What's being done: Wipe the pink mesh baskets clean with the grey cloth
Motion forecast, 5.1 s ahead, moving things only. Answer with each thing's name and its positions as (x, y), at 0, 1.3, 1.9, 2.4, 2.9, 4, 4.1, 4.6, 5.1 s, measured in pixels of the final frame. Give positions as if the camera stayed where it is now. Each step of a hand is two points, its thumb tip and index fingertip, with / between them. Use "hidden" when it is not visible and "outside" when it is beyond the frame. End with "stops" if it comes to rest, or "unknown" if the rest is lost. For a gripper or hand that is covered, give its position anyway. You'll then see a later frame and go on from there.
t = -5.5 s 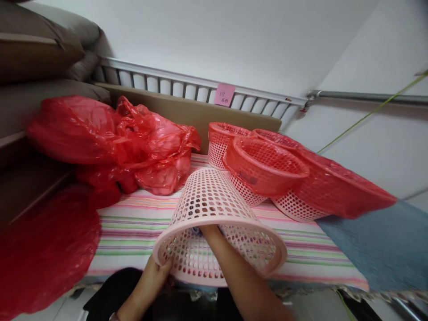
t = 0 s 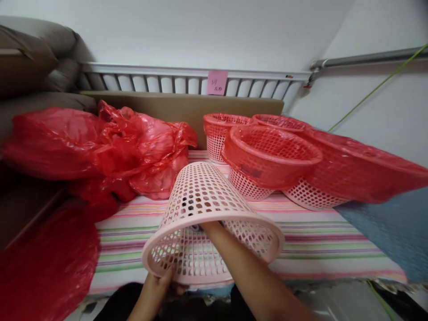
unlined pink mesh basket: (209, 221) (218, 223) stops
grey cloth with lilac trim: (197, 222) hidden (196, 272) (200, 233) hidden (193, 210) (200, 226) (196, 286) (197, 250)
left hand: (178, 260)/(177, 253) (183, 266)/(184, 266) (189, 270)/(196, 279) (180, 261)/(179, 280) (189, 261)/(195, 273) (182, 263)/(184, 273) (183, 263)/(184, 272) unknown

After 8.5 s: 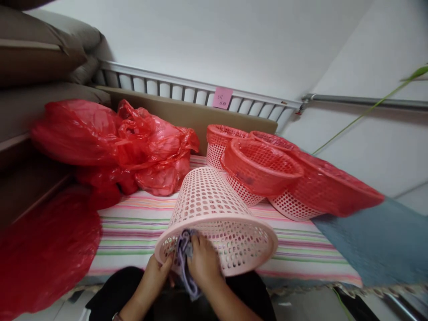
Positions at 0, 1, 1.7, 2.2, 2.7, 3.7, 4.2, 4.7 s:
unlined pink mesh basket: (213, 220) (214, 220) (215, 227) (217, 230) (216, 225) (211, 221) (212, 222) (209, 219)
grey cloth with lilac trim: (186, 258) (196, 208) (180, 274) (187, 257) (194, 243) (189, 233) (189, 242) (188, 254)
left hand: (177, 249)/(176, 241) (175, 244)/(175, 232) (179, 248)/(181, 242) (174, 248)/(176, 243) (173, 244)/(175, 238) (177, 249)/(175, 258) (176, 247)/(175, 253) (171, 245)/(170, 247)
right hand: (193, 253)/(191, 236) (200, 202)/(198, 199) (189, 271)/(186, 248) unknown

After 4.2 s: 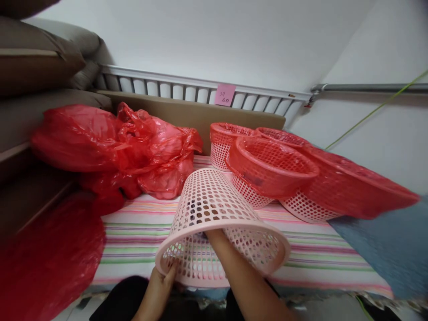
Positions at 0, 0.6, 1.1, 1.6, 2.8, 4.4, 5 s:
grey cloth with lilac trim: (193, 248) (193, 262) (195, 234) (200, 232) hidden (200, 225) (193, 272)

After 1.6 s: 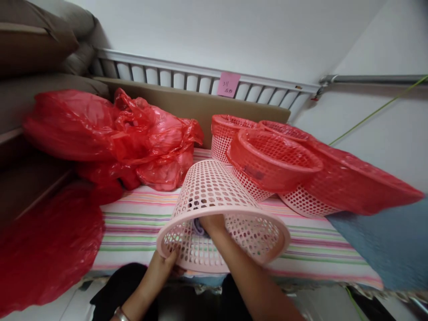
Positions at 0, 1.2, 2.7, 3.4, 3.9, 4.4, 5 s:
grey cloth with lilac trim: (199, 225) hidden (199, 218) (191, 262) (193, 207) (195, 240) (193, 232)
left hand: (183, 244)/(181, 248) (179, 248)/(179, 255) (180, 247)/(180, 248) (177, 252)/(178, 255) unknown

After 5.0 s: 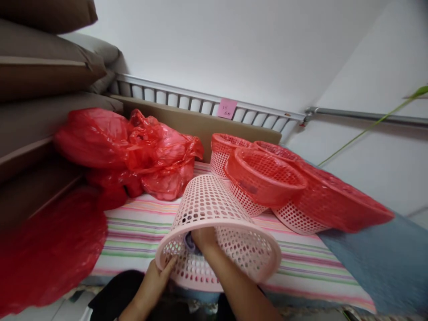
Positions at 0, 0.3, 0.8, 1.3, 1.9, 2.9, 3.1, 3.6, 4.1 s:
grey cloth with lilac trim: (191, 242) (196, 223) (182, 272) (188, 260) (198, 225) (188, 255) (194, 239) (197, 229) (189, 276)
left hand: (178, 253)/(179, 258) (175, 248)/(177, 244) (175, 250)/(176, 250) (175, 250)/(177, 248) (175, 248)/(175, 244) (181, 250)/(180, 246) (182, 251)/(181, 258) stops
right hand: (194, 221)/(192, 217) (197, 206)/(195, 204) (190, 266)/(188, 248) (196, 251)/(195, 236) (197, 209)/(197, 205) (194, 248)/(194, 235) (198, 220)/(197, 213) (199, 211)/(198, 205) (197, 270)/(195, 253)

